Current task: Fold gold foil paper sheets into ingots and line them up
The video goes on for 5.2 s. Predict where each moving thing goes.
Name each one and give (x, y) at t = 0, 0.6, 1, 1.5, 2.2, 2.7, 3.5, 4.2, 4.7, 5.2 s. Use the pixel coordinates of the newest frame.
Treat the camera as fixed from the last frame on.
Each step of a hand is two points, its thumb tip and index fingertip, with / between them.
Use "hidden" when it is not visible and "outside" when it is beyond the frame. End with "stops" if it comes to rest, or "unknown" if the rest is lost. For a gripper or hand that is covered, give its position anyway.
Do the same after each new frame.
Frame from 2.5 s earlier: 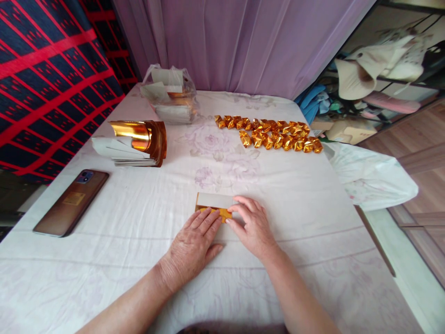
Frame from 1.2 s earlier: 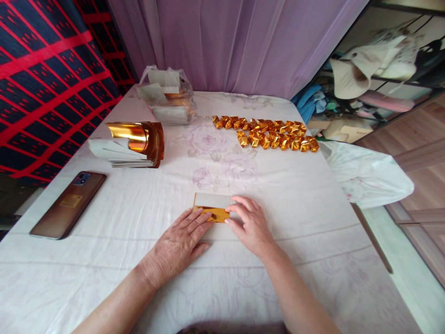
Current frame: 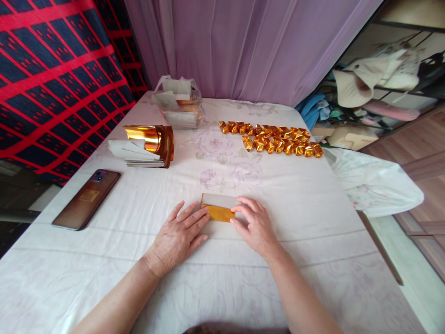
gold foil paper sheet: (219, 208) (219, 207) (220, 207) (220, 203) (219, 203) (223, 197) (222, 196) (222, 196) (219, 195) (218, 197)
left hand: (204, 233)/(209, 216) (205, 232)/(208, 215) (204, 229)/(210, 216) (210, 225)/(215, 215) (216, 218)/(217, 210) (217, 215)/(218, 209) (212, 209)/(212, 210) (221, 225)/(222, 223) unknown
right hand: (234, 218)/(232, 212) (225, 215)/(229, 210) (234, 217)/(234, 209) (251, 203)/(243, 198) (229, 209)/(221, 199) (223, 213)/(219, 210) (223, 207)/(225, 212) stops

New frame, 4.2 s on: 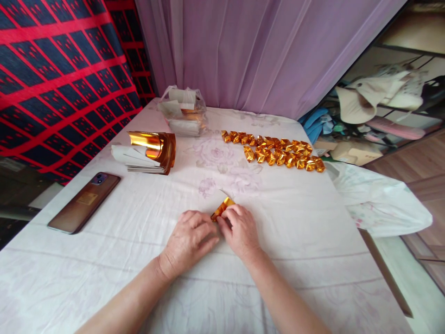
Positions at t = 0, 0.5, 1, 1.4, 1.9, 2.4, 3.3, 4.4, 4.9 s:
right hand: (220, 217)/(221, 222) (220, 217)/(222, 222) (220, 217)/(222, 223) (220, 217)/(222, 222) (220, 216)/(222, 221) (219, 214)/(222, 220) (221, 216)/(221, 217) (221, 222)/(214, 217) (220, 227)/(214, 220)

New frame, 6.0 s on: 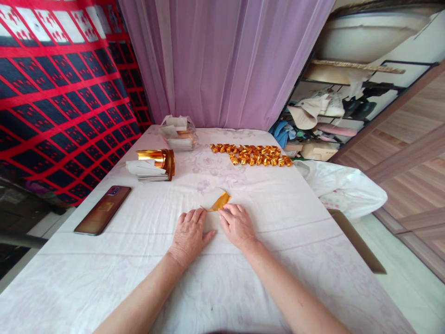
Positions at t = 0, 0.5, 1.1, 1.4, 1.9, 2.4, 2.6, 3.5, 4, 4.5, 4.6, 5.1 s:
gold foil paper sheet: (218, 200) (217, 201) (219, 200) (219, 201) (217, 208) stops
left hand: (213, 229)/(208, 213) (217, 230)/(215, 213) (220, 226)/(217, 210) (218, 224)/(217, 211) (208, 223)/(211, 213) (215, 218)/(208, 214) (215, 216)/(208, 215) (215, 221)/(210, 215) (214, 221)/(211, 215) (214, 219)/(212, 215) (213, 219)/(212, 215) (219, 221)/(212, 215)
right hand: (221, 216)/(216, 212) (222, 216)/(218, 211) (223, 216)/(219, 211) (222, 216)/(219, 211) (230, 218)/(220, 211) (229, 221)/(221, 213) (228, 221)/(221, 213) (224, 227)/(219, 227) (227, 222)/(227, 224) stops

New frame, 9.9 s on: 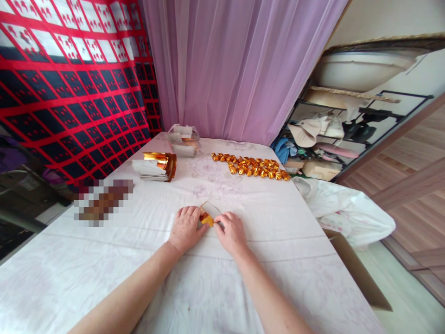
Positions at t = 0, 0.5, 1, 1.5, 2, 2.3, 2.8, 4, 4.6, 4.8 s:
left hand: (205, 223)/(203, 217) (206, 223)/(204, 218) (202, 227)/(208, 216) (207, 240)/(213, 228) (210, 238)/(212, 228) (210, 238)/(213, 227) (211, 238)/(213, 228) (209, 238)/(211, 227) (205, 234)/(207, 229) (193, 218)/(202, 212)

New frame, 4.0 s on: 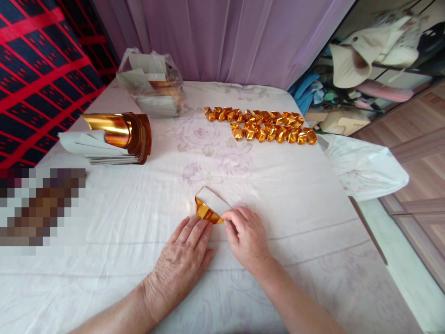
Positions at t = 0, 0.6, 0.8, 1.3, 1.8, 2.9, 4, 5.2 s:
gold foil paper sheet: (211, 206) (210, 208) (210, 207) (210, 209) (209, 214) (207, 218) (210, 222) (209, 217)
left hand: (210, 244)/(212, 226) (204, 242)/(206, 231) (184, 220)/(196, 209) (190, 216)/(197, 203) (195, 218)/(198, 210) (196, 221)/(201, 216) (200, 225)/(206, 219) (196, 219)/(194, 219)
right hand: (228, 220)/(222, 221) (228, 221)/(221, 221) (229, 220)/(219, 219) (222, 223)/(218, 220) (220, 226)/(219, 219) (220, 225)/(210, 215) (221, 223)/(214, 212) (224, 217)/(221, 221)

